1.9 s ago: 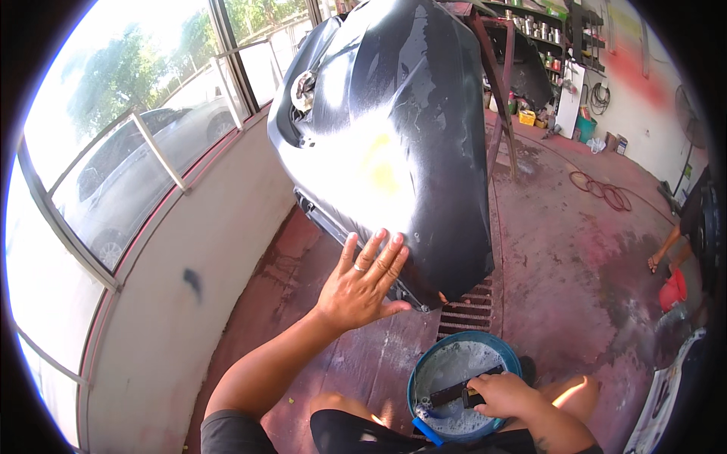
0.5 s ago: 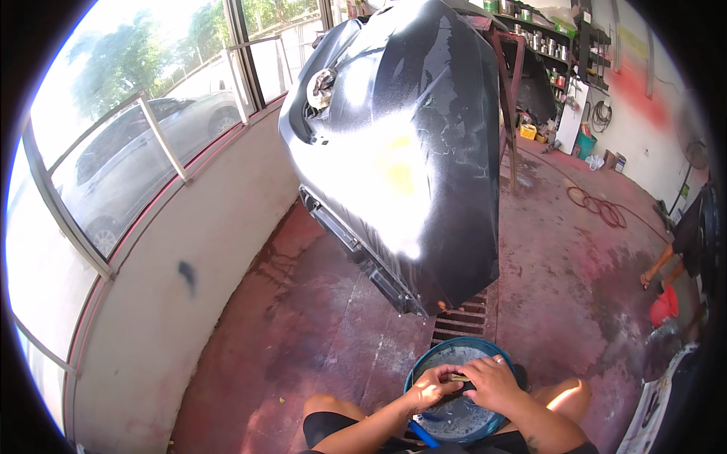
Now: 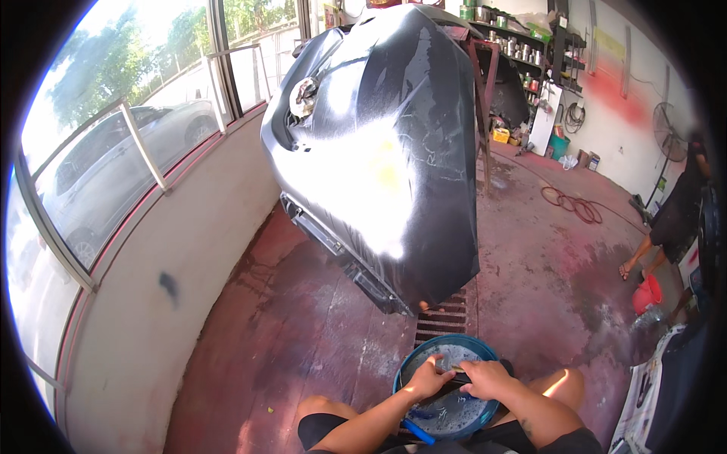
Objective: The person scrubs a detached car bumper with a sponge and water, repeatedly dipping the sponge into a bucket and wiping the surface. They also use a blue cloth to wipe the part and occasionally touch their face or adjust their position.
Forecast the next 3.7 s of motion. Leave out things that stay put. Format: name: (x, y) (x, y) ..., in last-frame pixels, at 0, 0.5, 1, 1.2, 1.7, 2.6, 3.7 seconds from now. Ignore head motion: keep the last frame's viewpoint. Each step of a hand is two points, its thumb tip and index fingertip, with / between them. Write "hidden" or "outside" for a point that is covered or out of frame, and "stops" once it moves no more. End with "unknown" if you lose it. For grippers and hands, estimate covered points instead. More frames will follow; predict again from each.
black sanding block: (457, 372) (462, 382) (464, 377) (477, 377) (457, 369) (442, 375) (458, 371)
teal bucket with blue handle: (448, 386) (448, 386) (448, 386) (448, 386) (448, 386) (448, 386) (427, 375)
left hand: (452, 373)/(443, 361) (439, 411)/(441, 396) (447, 381)/(423, 382) (453, 370)/(450, 389) (451, 403)/(429, 391) (441, 383)/(436, 380) (402, 385)/(402, 372)
right hand: (461, 390)/(463, 366) (456, 387)/(473, 374) (455, 383)/(479, 369) (468, 379)/(488, 375) (449, 381)/(465, 355) (444, 384)/(442, 362) (449, 386)/(455, 360)

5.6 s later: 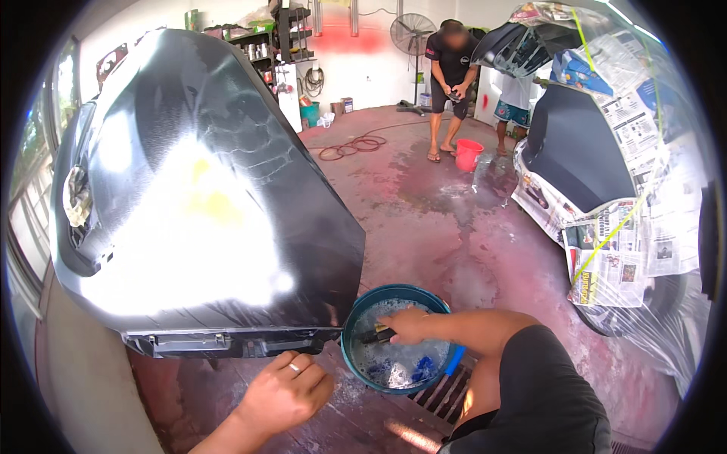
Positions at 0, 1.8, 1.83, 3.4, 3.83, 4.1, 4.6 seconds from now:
black sanding block: (384, 333) (370, 356) (370, 355) (375, 335) (366, 340) (370, 335) (374, 336)
left hand: (325, 385)/(321, 382) (253, 267)/(229, 179) (260, 263)/(234, 177) (303, 391)/(289, 360) (311, 412)/(293, 396) (317, 425)/(300, 412) (316, 428)/(300, 415)
right hand: (393, 344)/(382, 321) (365, 370)/(376, 347) (367, 369)/(378, 346) (377, 344)/(382, 325) (367, 351)/(367, 330) (368, 345)/(368, 324) (373, 341)/(375, 320)

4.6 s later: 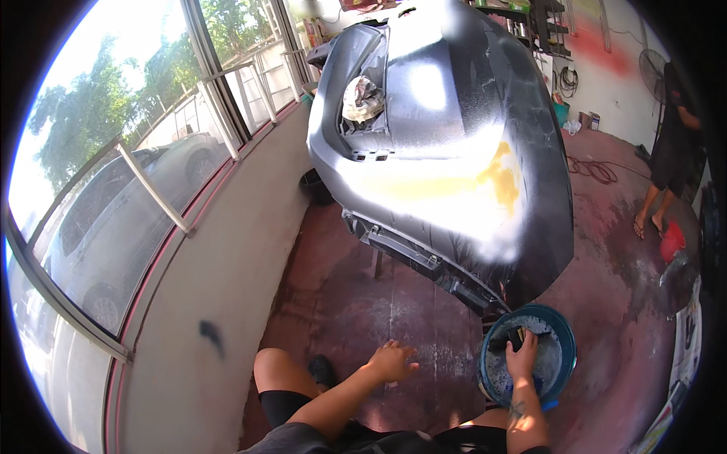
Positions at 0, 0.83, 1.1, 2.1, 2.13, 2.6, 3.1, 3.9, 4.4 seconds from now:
black sanding block: (516, 339) (526, 364) (522, 368) (550, 372) (551, 373) (553, 374) (554, 372) (526, 366) (514, 361)
black sandpaper sheet: hidden (510, 356) (521, 361) (525, 367) (525, 368) (524, 370) (521, 357) (523, 360) (512, 360)
left hand: (417, 369)/(415, 352) (503, 365)/(508, 344) (501, 387)/(535, 369) (518, 366)/(521, 344) (518, 367)/(521, 346) (527, 365)/(525, 362) (517, 353)/(515, 348) (521, 357)/(528, 351) (511, 360)/(517, 347)
right hand: (511, 343)/(527, 328) (520, 359)/(528, 357) (526, 360)/(526, 358) (535, 368)/(544, 361) (536, 369)/(546, 361) (537, 367)/(552, 360) (538, 366)/(556, 362) (513, 374)/(534, 359) (492, 378)/(526, 351)

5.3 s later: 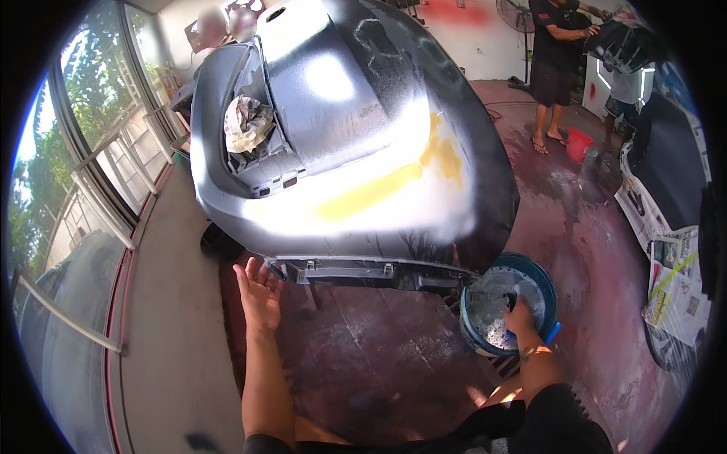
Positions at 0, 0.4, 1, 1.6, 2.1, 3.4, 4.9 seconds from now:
black sanding block: (511, 302) (513, 290) (476, 317) (336, 221) (421, 187) (378, 203) (335, 199)
left hand: (236, 266)/(258, 257) (242, 245)/(283, 228) (251, 237)/(285, 227) (244, 239)/(278, 221) (239, 240)/(273, 221) (235, 242)/(265, 221) (238, 241)/(272, 220)
right hand: (503, 309)/(516, 295) (506, 286)/(517, 282) (461, 317)/(484, 312) (338, 230)/(363, 198) (389, 198)/(435, 174) (379, 226)/(384, 192) (341, 212)/(367, 175)

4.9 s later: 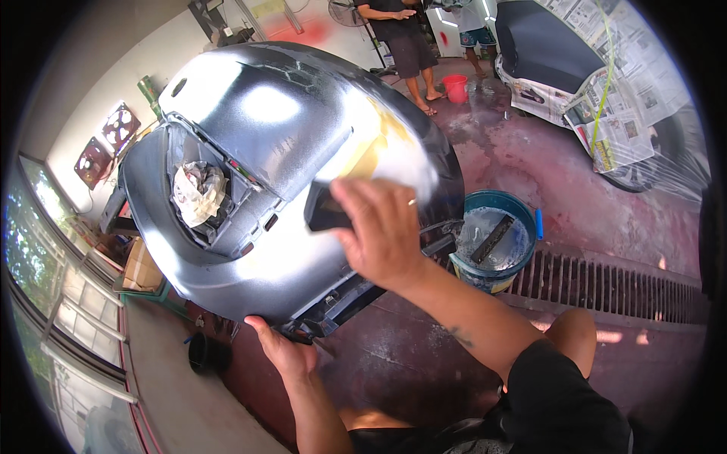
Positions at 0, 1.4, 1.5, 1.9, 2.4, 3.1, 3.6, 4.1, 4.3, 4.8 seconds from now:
black sanding block: (329, 207) (371, 170) (366, 177) (323, 258) (396, 158) (368, 183) (346, 203) (310, 251) (393, 141) (318, 244)
right hand: (337, 218)/(349, 168) (357, 210)/(368, 167) (351, 217)/(363, 172) (346, 245)/(340, 211) (374, 200)/(376, 161) (347, 209)/(374, 165) (337, 230)/(345, 186) (324, 248)/(328, 206) (369, 166)/(392, 128) (326, 252)/(331, 207)

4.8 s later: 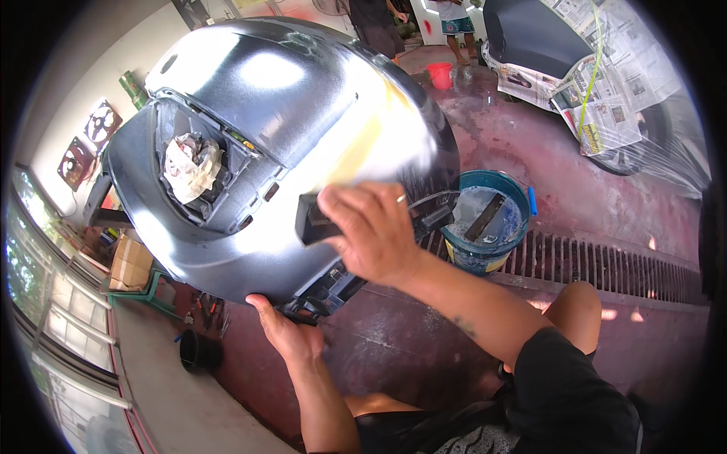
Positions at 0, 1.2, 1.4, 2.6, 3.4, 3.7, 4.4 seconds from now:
black sanding block: (318, 218) (367, 211) (367, 163) (388, 100) (391, 104) (382, 85) (392, 180)
right hand: (326, 227)/(333, 177) (351, 245)/(368, 171) (364, 183)/(380, 132) (375, 126)/(402, 84) (382, 122)/(404, 82) (375, 106)/(397, 63) (403, 180)/(400, 100)

